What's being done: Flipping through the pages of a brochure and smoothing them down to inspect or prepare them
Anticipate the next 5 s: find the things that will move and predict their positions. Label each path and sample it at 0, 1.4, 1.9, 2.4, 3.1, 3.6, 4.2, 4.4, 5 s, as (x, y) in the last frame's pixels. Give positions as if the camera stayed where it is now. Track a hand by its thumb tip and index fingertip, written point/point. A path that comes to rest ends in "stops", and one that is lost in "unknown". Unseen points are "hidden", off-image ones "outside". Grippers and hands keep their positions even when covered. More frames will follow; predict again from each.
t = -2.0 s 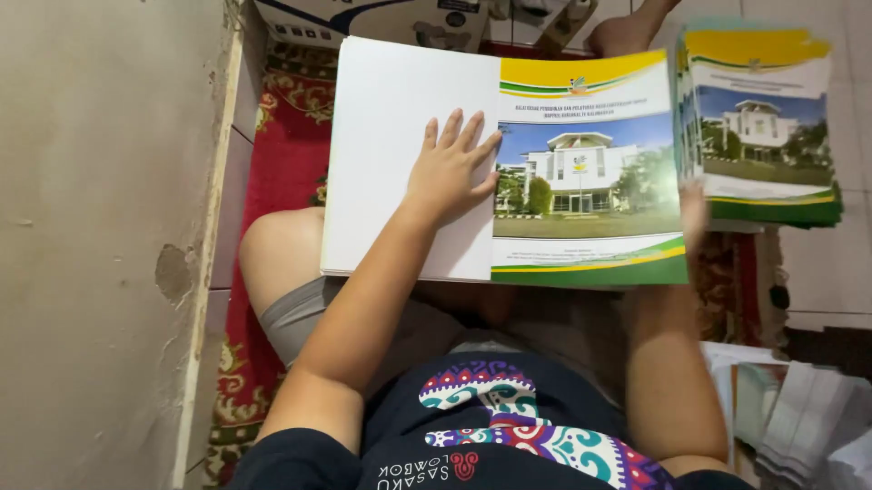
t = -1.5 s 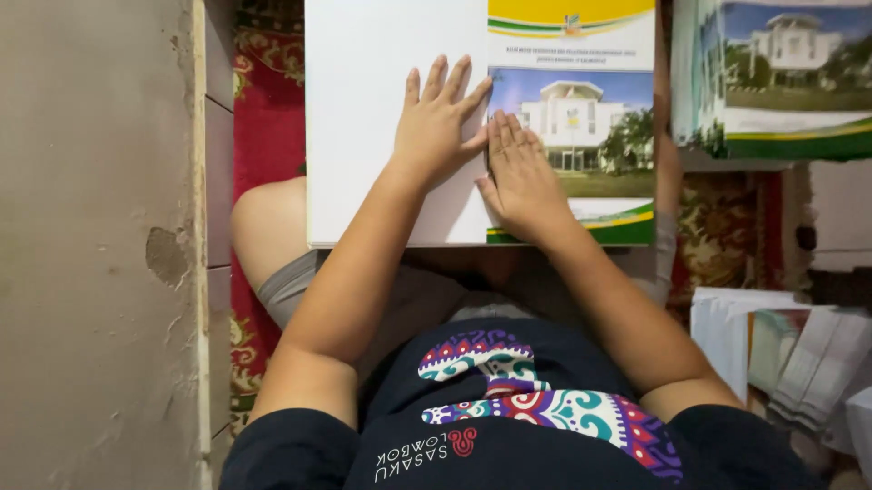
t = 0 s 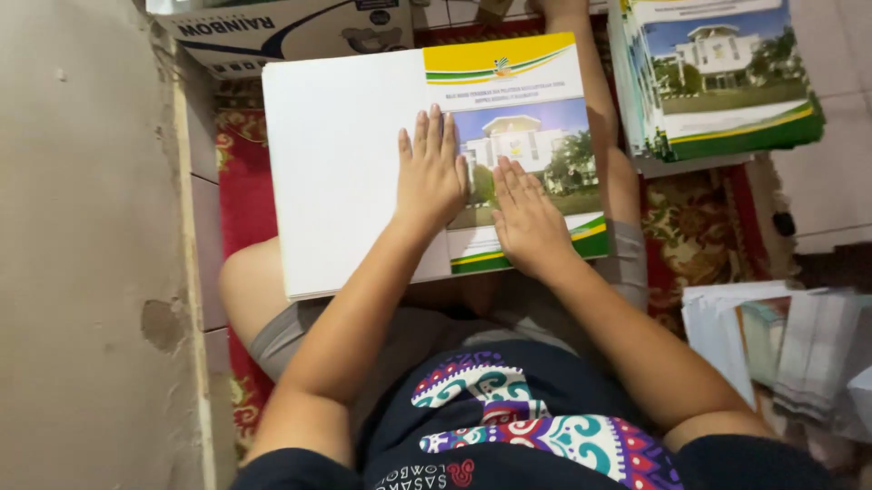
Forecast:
yellow and green brochure with building photo: (515, 154) (509, 150) (507, 148) (515, 151) (510, 150) (510, 149) (482, 124) (432, 147) (432, 161)
left hand: (462, 159)/(448, 115) (457, 156)/(443, 113) (458, 158)/(456, 114) (461, 158)/(460, 113) (461, 153)/(450, 114) (446, 166)/(430, 119) (417, 159)/(418, 116) (296, 129)/(297, 84) (427, 127)/(417, 90)
right hand: (494, 213)/(495, 170) (610, 199)/(607, 163) (490, 180)/(504, 133) (527, 257)/(542, 208) (561, 187)/(602, 159) (570, 175)/(605, 155) (483, 191)/(474, 159) (445, 202)/(438, 170) (454, 209)/(438, 180)

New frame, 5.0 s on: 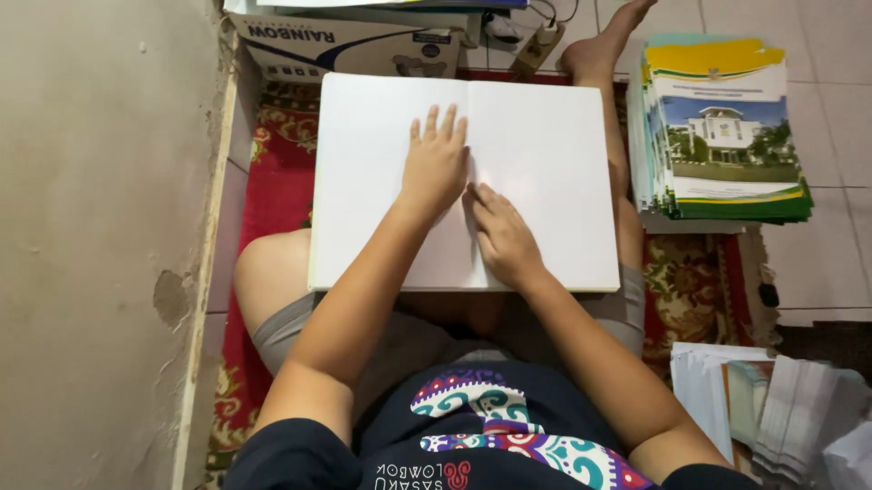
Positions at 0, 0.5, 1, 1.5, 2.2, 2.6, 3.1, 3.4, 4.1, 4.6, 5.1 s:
left hand: (468, 152)/(465, 119) (457, 162)/(460, 129) (457, 159)/(456, 127) (456, 165)/(458, 127) (452, 157)/(445, 122) (505, 246)/(506, 209) (505, 111)/(487, 76) (516, 225)/(515, 186) (517, 160)/(500, 125) stops
right hand: (478, 230)/(468, 202) (473, 229)/(465, 190) (465, 123)/(459, 89) (469, 252)/(465, 214) (529, 184)/(549, 154) (545, 201)/(566, 172) (545, 199)/(568, 168) (544, 202)/(565, 172) (558, 235)/(576, 201) (562, 249)/(594, 211) (577, 176)/(611, 141)

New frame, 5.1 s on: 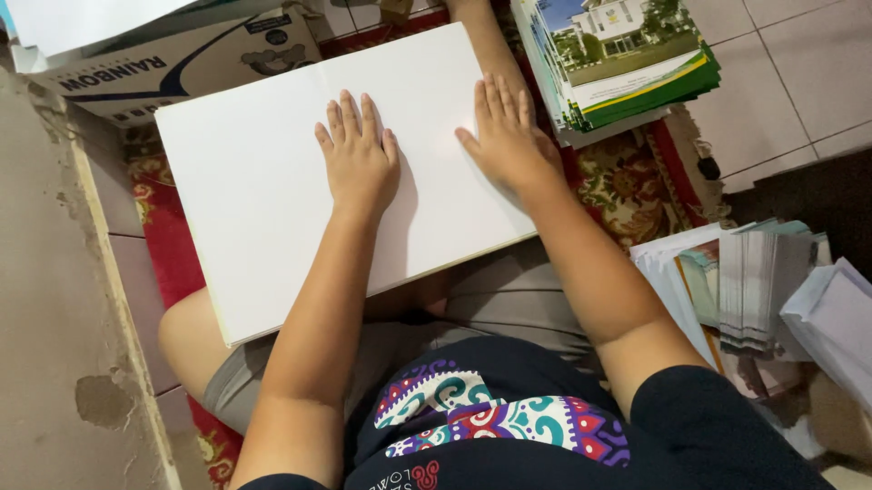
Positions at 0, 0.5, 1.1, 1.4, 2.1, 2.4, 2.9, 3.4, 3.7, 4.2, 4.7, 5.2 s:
yellow and green brochure with building photo: (345, 177) (349, 176) (351, 178) (349, 179) (328, 183) stops
yellow and green brochure with building photo: (620, 27) (622, 29) (622, 13) (502, 67) (455, 168) (448, 148) (440, 147) (433, 159) (424, 151) (432, 146) stops
left hand: (388, 132)/(363, 96) (380, 135)/(366, 97) (380, 139)/(367, 101) (377, 131)/(368, 104) (363, 182)/(358, 142) (360, 177)/(347, 136) (357, 174)/(349, 132) (356, 170)/(349, 132) (355, 168)/(348, 129) (358, 167)/(348, 129) (372, 166)/(354, 133) (392, 173)/(366, 137)
right hand: (457, 129)/(481, 77) (575, 117)/(597, 93) (613, 83)/(616, 85) (512, 150)/(517, 167) (527, 153)/(525, 145) (523, 121)/(516, 105) (515, 122)/(504, 101) (374, 242)/(360, 189) (426, 278)/(413, 226) (487, 180)/(508, 137) (467, 206)/(480, 158) (374, 64)/(397, 63)

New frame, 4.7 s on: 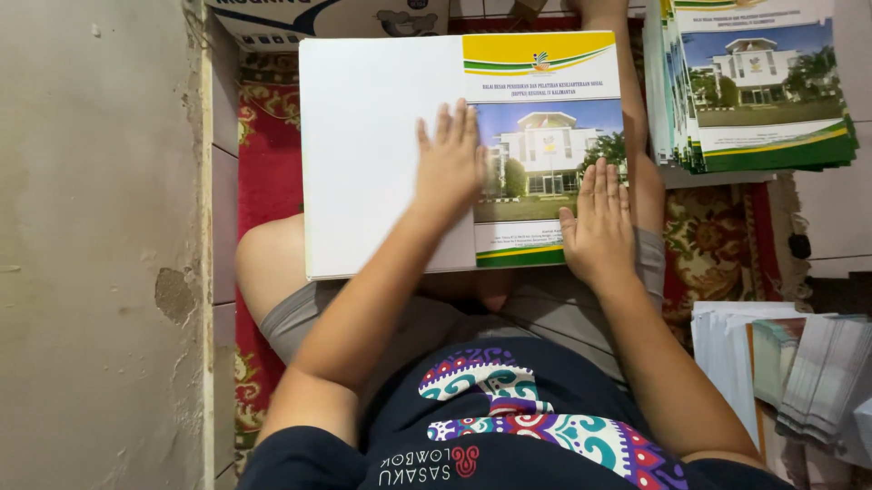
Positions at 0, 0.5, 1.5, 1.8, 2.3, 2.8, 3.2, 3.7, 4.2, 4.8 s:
left hand: (483, 148)/(475, 111) (498, 160)/(482, 119) (485, 33)/outside (508, 140)/(493, 97) (507, 139)/(493, 98) (506, 140)/(493, 97) (504, 142)/(495, 99) (506, 131)/(490, 94) (498, 138)/(484, 98) (504, 128)/(485, 86)
right hand: (562, 211)/(589, 168) (513, 51)/(526, 56) (550, 160)/(575, 118) (547, 158)/(571, 115) (565, 48)/(578, 12) (593, 196)/(628, 163) (566, 164)/(595, 130) (597, 182)/(632, 150) (512, 181)/(508, 139) (560, 144)/(583, 103)

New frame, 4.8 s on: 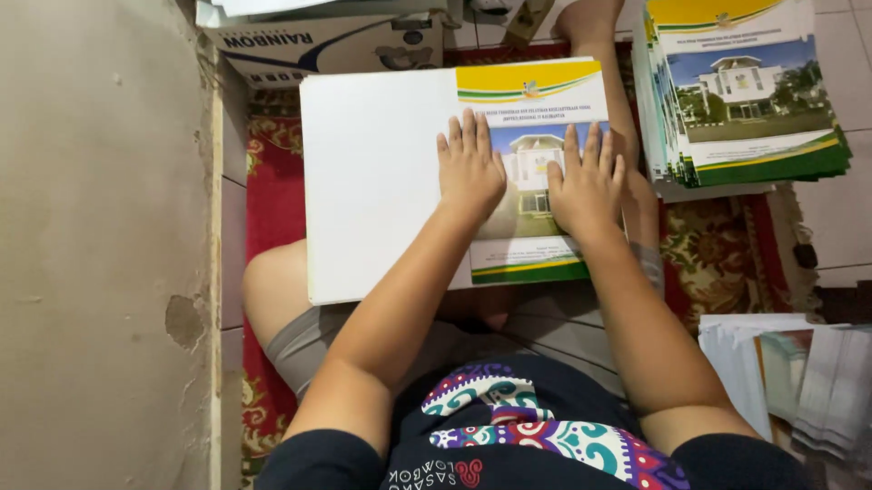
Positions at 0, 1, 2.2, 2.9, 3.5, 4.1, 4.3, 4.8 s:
yellow and green brochure with building photo: (537, 171) (542, 170) (541, 172) (542, 163) (484, 139) (463, 173) stops
left hand: (498, 152)/(478, 115) (480, 184)/(467, 150) (481, 193)/(488, 155) (480, 189)/(486, 154) (462, 173)/(465, 125) (253, 168)/(251, 117) (434, 187)/(419, 146) (441, 195)/(432, 156)
right hand: (552, 166)/(572, 127) (551, 164)/(571, 126) (607, 183)/(622, 168) (594, 178)/(626, 147) (477, 170)/(473, 128) (453, 226)/(451, 181) (458, 224)/(450, 182) (436, 112)/(438, 72)

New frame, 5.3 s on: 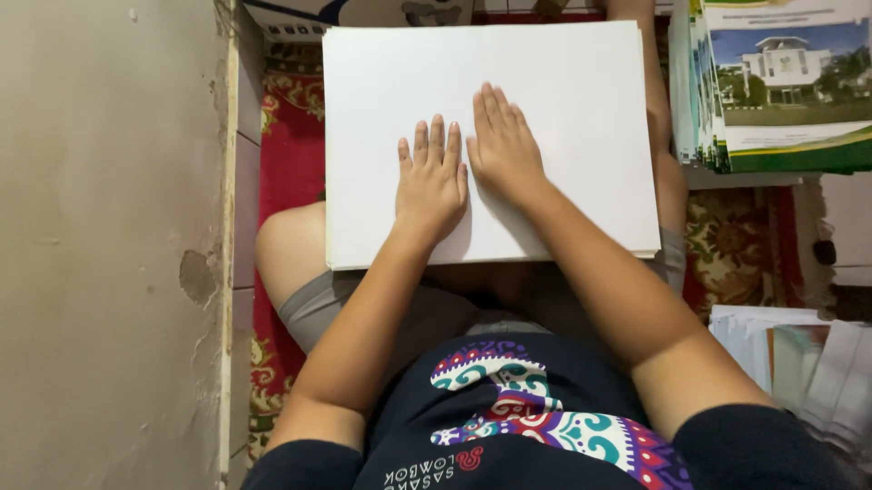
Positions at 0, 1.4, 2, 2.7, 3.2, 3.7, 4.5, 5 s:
yellow and green brochure with building photo: (488, 143) (490, 147) (480, 147) (457, 119) (512, 61) (478, 134) (456, 162) (465, 77)
stack of unfolded white sheets: (488, 146) (492, 147) (481, 148) (458, 125) (507, 89) (479, 139) (457, 164) (465, 83)
left hand: (464, 166)/(455, 126) (352, 111)/(303, 99) (324, 119)/(315, 107) (281, 90)/(276, 80) (279, 118)/(189, 101) (318, 95)/(305, 80) (313, 155)/(302, 139) (254, 145)/(235, 133)
right hand: (471, 138)/(478, 94) (630, 142)/(647, 119) (631, 143)/(641, 113) (632, 138)/(658, 91) (734, 138)/(770, 172) (634, 117)/(638, 96) (601, 245)/(591, 257) (666, 193)/(686, 217)

